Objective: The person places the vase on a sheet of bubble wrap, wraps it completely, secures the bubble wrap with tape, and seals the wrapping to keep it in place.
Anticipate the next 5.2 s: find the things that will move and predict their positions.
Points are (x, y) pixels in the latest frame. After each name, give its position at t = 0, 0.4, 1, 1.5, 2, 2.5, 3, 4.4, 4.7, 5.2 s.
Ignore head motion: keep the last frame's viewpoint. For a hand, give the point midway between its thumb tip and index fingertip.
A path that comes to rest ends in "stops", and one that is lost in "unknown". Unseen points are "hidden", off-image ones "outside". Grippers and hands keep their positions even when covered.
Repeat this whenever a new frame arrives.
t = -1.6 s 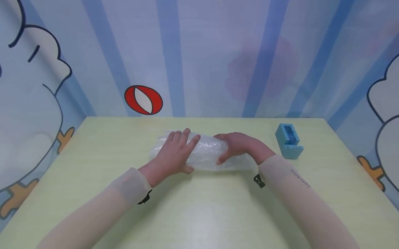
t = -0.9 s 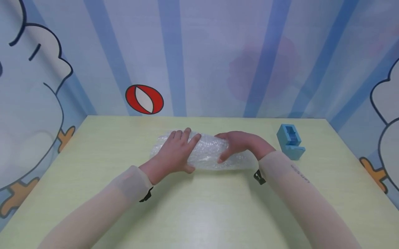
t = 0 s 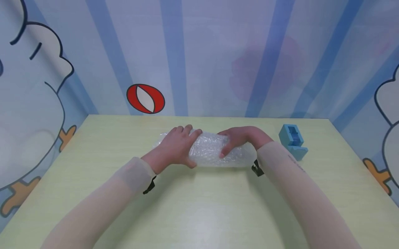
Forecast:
left hand: (199, 148) (199, 146) (199, 144) (200, 145) (201, 144) (201, 147) (201, 143) (202, 136) (203, 143) (199, 145)
right hand: (215, 147) (216, 146) (217, 139) (220, 149) (222, 149) (222, 152) (221, 150) (220, 146) (220, 145) (219, 142)

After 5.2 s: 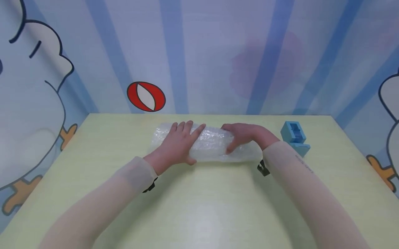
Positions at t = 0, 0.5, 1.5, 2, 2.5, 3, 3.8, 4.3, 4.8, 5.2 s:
right hand: (220, 140) (220, 139) (221, 147) (221, 140) (223, 147) (222, 150) (223, 145) stops

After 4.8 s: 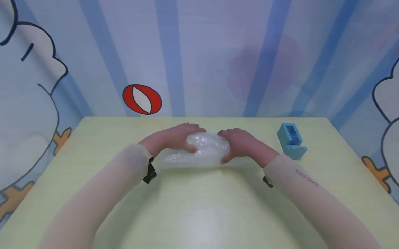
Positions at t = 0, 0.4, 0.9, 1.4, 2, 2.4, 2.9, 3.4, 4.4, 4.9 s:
left hand: (200, 140) (202, 145) (198, 148) (196, 151) (197, 151) (197, 147) (197, 145) (197, 142) (196, 133) (193, 133)
right hand: (218, 146) (217, 146) (217, 144) (216, 147) (218, 147) (213, 156) (214, 154) (216, 150) (213, 141) (210, 136)

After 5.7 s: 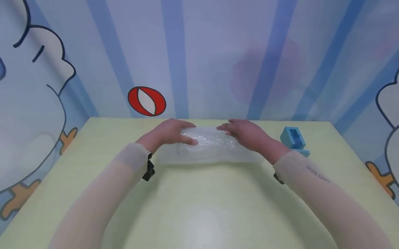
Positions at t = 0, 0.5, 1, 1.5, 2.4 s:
left hand: (196, 134) (197, 135) (196, 143) (196, 148) (203, 155)
right hand: (221, 131) (220, 142) (220, 146) (224, 145) (220, 137)

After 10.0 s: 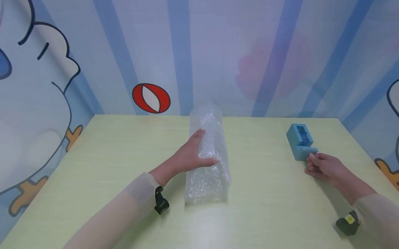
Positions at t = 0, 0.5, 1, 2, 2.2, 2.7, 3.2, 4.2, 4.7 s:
piece of clear tape: hidden (302, 170) (240, 132) (204, 128) (205, 128) (208, 130) (207, 129) hidden hidden

